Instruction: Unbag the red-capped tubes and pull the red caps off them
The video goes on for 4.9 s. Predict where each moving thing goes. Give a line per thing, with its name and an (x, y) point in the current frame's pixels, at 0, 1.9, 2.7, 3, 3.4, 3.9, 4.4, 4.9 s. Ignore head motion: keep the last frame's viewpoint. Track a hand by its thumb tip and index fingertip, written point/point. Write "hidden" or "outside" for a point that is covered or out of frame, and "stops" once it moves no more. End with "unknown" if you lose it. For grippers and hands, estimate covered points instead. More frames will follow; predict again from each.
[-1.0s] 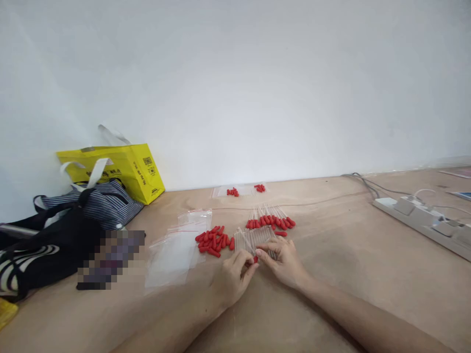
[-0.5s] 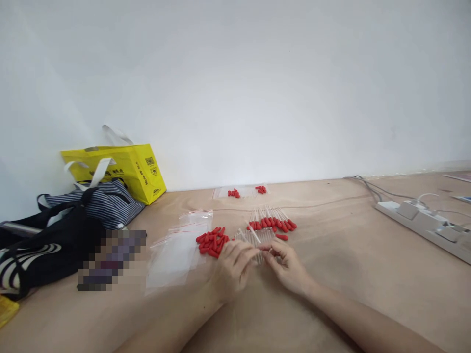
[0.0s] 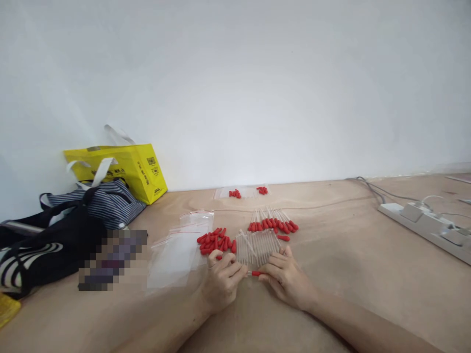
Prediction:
clear tube: (245, 273) (245, 234) hidden hidden hidden hidden hidden hidden
red cap: (255, 274) (283, 237) hidden hidden hidden hidden hidden hidden
clear tube: hidden hidden hidden hidden (250, 255) (247, 265) (250, 268) (230, 232)
red cap: hidden hidden hidden (293, 227) (262, 254) (256, 264) (260, 269) (283, 234)
left hand: (244, 270)/(246, 274) (248, 231)/(243, 227) (248, 238)/(247, 235) (241, 244)/(243, 234) (248, 256)/(250, 254) (245, 263)/(244, 265) (241, 261)/(243, 266) (230, 237)/(233, 239)
right hand: (261, 273)/(261, 278) (281, 240)/(281, 240) (286, 230)/(286, 230) (290, 231)/(286, 229) (272, 254)/(266, 254) (263, 266)/(258, 265) (269, 271)/(268, 274) (286, 238)/(283, 237)

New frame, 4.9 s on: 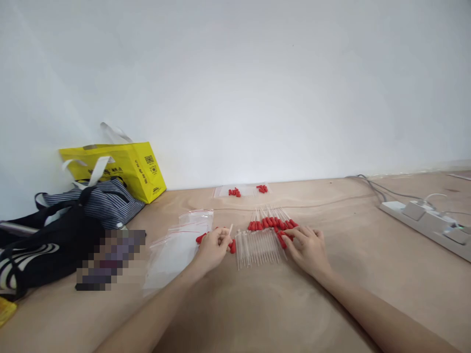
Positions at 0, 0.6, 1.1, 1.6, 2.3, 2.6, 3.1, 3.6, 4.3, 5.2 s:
clear tube: (230, 231) (239, 238) hidden hidden hidden hidden hidden hidden hidden hidden
clear tube: hidden hidden hidden (257, 223) (259, 270) (258, 270) (268, 241) (263, 247) hidden hidden
red cap: (249, 227) (249, 227) (250, 226) (248, 230) (251, 270) (249, 271) (222, 229) hidden hidden hidden
clear tube: hidden hidden hidden hidden hidden hidden hidden hidden (250, 219) (258, 270)
red cap: hidden hidden hidden hidden (253, 228) (253, 228) (253, 228) (253, 228) (241, 228) (249, 270)
left hand: (229, 237)/(233, 238) (237, 236)/(238, 232) (254, 229)/(250, 228) (244, 234)/(245, 236) (250, 269)/(249, 273) (245, 268)/(244, 279) (221, 231)/(226, 225) (245, 227)/(240, 229) (237, 232)/(237, 234) (248, 267)/(244, 276)
right hand: (286, 237)/(284, 236) (286, 234)/(286, 236) (292, 232)/(289, 234) (284, 237)/(278, 230) (264, 268)/(263, 271) (266, 269)/(265, 273) (276, 249)/(263, 236) (264, 246)/(259, 245) (282, 243)/(275, 236) (267, 267)/(264, 271)

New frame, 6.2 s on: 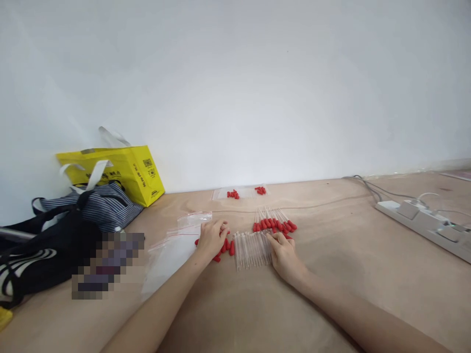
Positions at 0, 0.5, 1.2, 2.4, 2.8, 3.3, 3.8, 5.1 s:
clear tube: hidden hidden hidden (254, 267) (256, 268) (245, 233) (250, 240) hidden
red cap: hidden hidden (265, 226) (263, 267) (269, 270) (285, 235) (282, 236) hidden
clear tube: hidden hidden hidden (230, 211) (230, 211) (230, 211) (230, 211) (253, 264)
red cap: hidden hidden hidden (221, 216) (221, 216) (221, 216) (221, 216) (244, 265)
left hand: (226, 229)/(228, 227) (225, 231)/(227, 234) (226, 233)/(229, 229) (250, 264)/(250, 267) (245, 262)/(247, 266) (243, 238)/(247, 242) (250, 236)/(249, 231) (244, 265)/(247, 265)
right hand: (274, 246)/(263, 239) (271, 229)/(268, 227) (272, 229)/(265, 227) (269, 270)/(266, 273) (276, 269)/(277, 274) (288, 237)/(287, 238) (286, 234)/(291, 241) (263, 264)/(256, 259)

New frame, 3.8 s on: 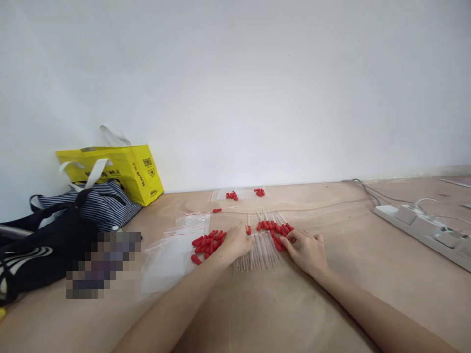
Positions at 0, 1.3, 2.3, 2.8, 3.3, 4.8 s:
clear tube: (227, 211) (249, 266) (262, 244) (262, 249) hidden hidden
red cap: (217, 210) (241, 267) (206, 246) (196, 254) hidden hidden
clear tube: (248, 220) (248, 220) (248, 220) (248, 220) (248, 220) (248, 278)
red cap: (249, 229) (249, 229) (249, 229) (249, 229) (249, 229) (237, 279)
left hand: (248, 238)/(247, 233) (241, 266)/(244, 267) (204, 251)/(209, 249) (198, 256)/(199, 253) (234, 232)/(231, 235) (235, 277)/(236, 282)
right hand: (284, 237)/(289, 244) (260, 266)/(253, 261) (273, 252)/(266, 249) (268, 245)/(266, 248) (265, 245)/(268, 252) (260, 278)/(258, 281)

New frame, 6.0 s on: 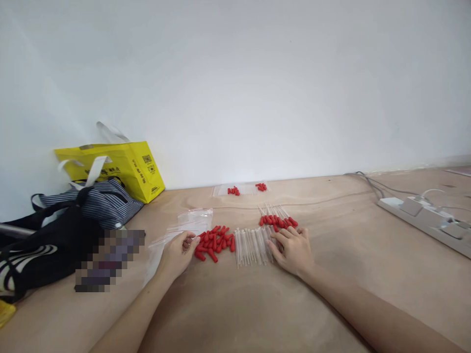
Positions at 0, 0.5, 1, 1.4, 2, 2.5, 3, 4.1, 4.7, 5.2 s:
clear tube: hidden hidden hidden (253, 256) (251, 262) (256, 264) (239, 236) (244, 243) hidden hidden
red cap: hidden hidden (270, 218) (265, 254) (260, 262) (265, 266) (285, 233) hidden hidden hidden
red cap: hidden hidden hidden hidden hidden hidden hidden (285, 223) (270, 253) (260, 261)
left hand: (199, 239)/(197, 241) (198, 237)/(197, 235) (225, 253)/(229, 244) (250, 255)/(255, 253) (249, 258)/(249, 264) (251, 260)/(252, 262) (239, 231)/(243, 235) (243, 240)/(246, 238) (248, 256)/(252, 249) (245, 261)/(245, 264)
right hand: (271, 240)/(272, 240) (269, 222)/(273, 223) (272, 222)/(269, 224) (270, 256)/(265, 256) (266, 265)/(265, 267) (271, 267)/(268, 271) (287, 236)/(286, 236) (278, 223)/(283, 225) (279, 254)/(273, 253) (266, 263)/(261, 259)

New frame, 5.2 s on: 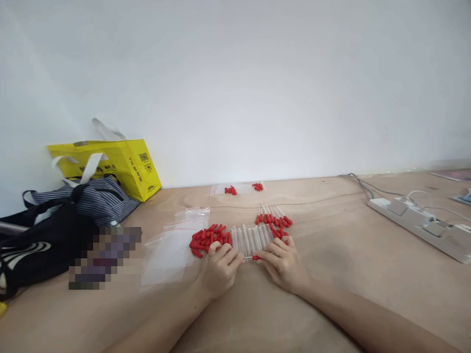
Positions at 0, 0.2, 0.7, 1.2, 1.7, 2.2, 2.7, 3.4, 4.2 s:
clear tube: (247, 258) (246, 262) (250, 261) (230, 234) (236, 236) hidden hidden hidden hidden
red cap: (255, 258) (256, 262) (261, 261) (285, 235) (287, 230) hidden hidden hidden hidden
left hand: (241, 258)/(241, 261) (241, 261)/(240, 265) (240, 260)/(242, 265) (225, 236)/(229, 243) (237, 237)/(236, 222) (241, 239)/(240, 228) (227, 244)/(220, 249) (225, 236)/(221, 241) (228, 272)/(230, 248)
right hand: (261, 260)/(256, 256) (263, 262)/(260, 263) (268, 263)/(265, 265) (288, 235)/(285, 235) (289, 232)/(292, 233) (287, 249)/(290, 248) (288, 255)/(293, 245) (284, 248)/(290, 249) (281, 245)/(287, 247)

